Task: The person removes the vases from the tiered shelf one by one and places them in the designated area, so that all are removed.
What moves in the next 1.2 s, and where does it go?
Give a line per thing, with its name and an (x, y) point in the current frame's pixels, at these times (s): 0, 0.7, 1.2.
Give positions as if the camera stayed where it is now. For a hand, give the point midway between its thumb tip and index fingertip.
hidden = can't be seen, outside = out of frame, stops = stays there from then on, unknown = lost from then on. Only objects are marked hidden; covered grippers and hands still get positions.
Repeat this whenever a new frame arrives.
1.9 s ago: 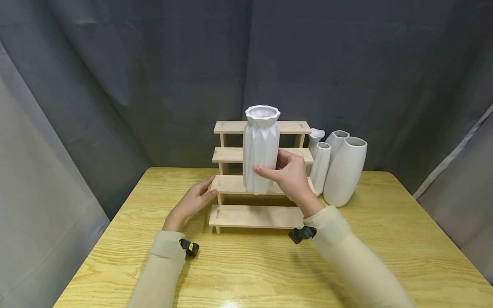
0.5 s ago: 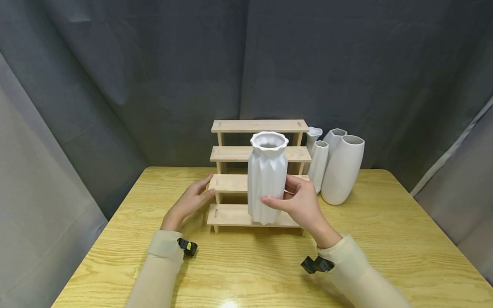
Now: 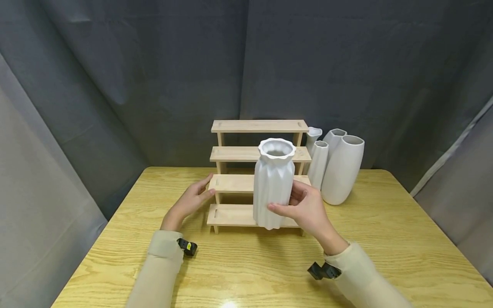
white ribbed vase with scalloped rim: (273, 184) (289, 191) (298, 192)
right hand: (280, 193) (294, 200) (304, 201)

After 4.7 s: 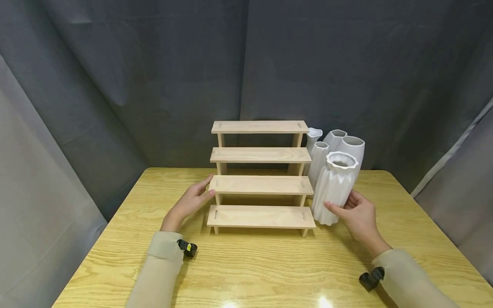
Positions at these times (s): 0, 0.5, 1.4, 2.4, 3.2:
right hand: (337, 193) (334, 195) (331, 198) (328, 199) (339, 195)

